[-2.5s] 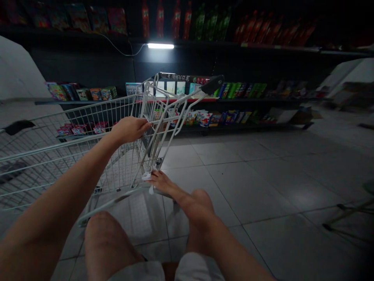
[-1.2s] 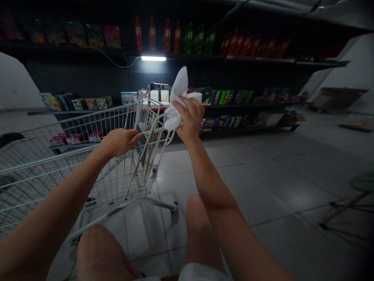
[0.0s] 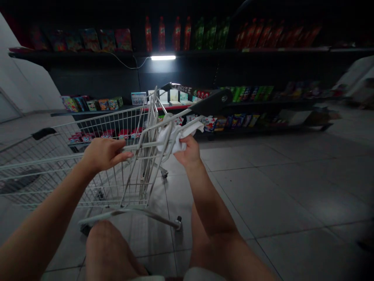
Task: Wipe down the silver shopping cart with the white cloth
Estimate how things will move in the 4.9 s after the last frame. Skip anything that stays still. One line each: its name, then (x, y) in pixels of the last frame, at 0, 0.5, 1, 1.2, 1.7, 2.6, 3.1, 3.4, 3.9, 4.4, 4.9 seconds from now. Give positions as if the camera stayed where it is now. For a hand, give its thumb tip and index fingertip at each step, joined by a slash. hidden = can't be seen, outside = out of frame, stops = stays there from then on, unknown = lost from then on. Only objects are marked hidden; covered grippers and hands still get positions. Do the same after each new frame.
silver shopping cart: (114, 160) (105, 158) (103, 155) (112, 155) (121, 148) (123, 141) (131, 142) (136, 141) (142, 145) (156, 145) (157, 152)
white cloth: (174, 137) (158, 100) (101, 116) (146, 107) (125, 189) (128, 140) (136, 178) (133, 131) (144, 146) (205, 146) (159, 137)
left hand: (132, 155)/(117, 156) (107, 140)/(115, 146) (76, 129)/(90, 145) (78, 157)/(76, 147) (111, 149)/(94, 132) (90, 148)/(80, 142) (89, 149)/(76, 144) (89, 151)/(76, 145) (98, 161)/(79, 161) (151, 127)/(147, 121) (149, 124)/(150, 123)
right hand: (175, 135)/(170, 132) (148, 129)/(147, 131) (121, 132)/(116, 125) (140, 119)/(139, 112) (126, 190)/(120, 184) (124, 153)/(122, 144) (136, 182)/(132, 178) (130, 146)/(123, 136) (140, 149)/(135, 142) (210, 146)/(217, 140) (159, 140)/(150, 131)

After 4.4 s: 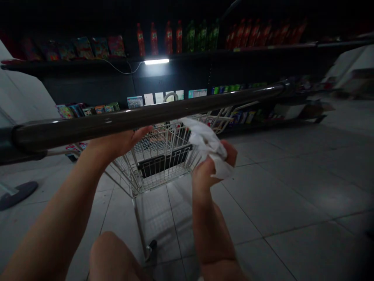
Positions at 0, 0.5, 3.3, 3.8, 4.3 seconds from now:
silver shopping cart: (155, 148) (157, 155) (140, 155) stops
white cloth: (206, 146) (158, 139) (175, 175) (189, 133) (209, 137)
left hand: (149, 130)/(144, 124) (146, 127)/(147, 126) (133, 129)/(121, 110) unknown
right hand: (211, 145)/(217, 138) (158, 142)/(147, 134) (179, 176)/(174, 174) (185, 141)/(187, 125) (203, 144)/(205, 128)

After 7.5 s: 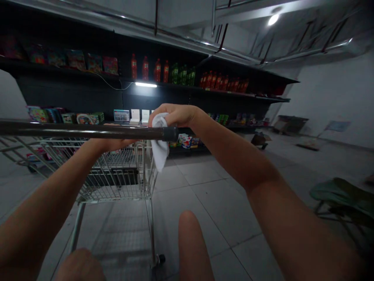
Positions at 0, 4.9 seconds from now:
silver shopping cart: (114, 168) (123, 162)
white cloth: (160, 142) (123, 192)
left hand: (135, 137)/(131, 135) (86, 158)/(84, 158)
right hand: (154, 127)/(151, 126) (128, 197)/(121, 200)

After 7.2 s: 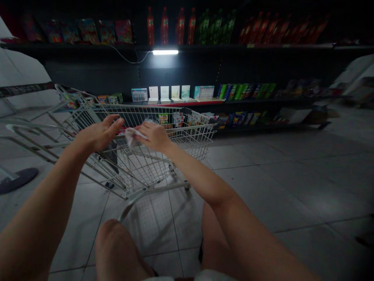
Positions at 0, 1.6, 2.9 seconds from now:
white cloth: (133, 135) (157, 177) (166, 180)
left hand: (120, 120)/(115, 118) (120, 144)/(105, 149) (125, 141)/(108, 148)
right hand: (136, 136)/(136, 131) (154, 183)/(151, 178) (164, 180)/(161, 176)

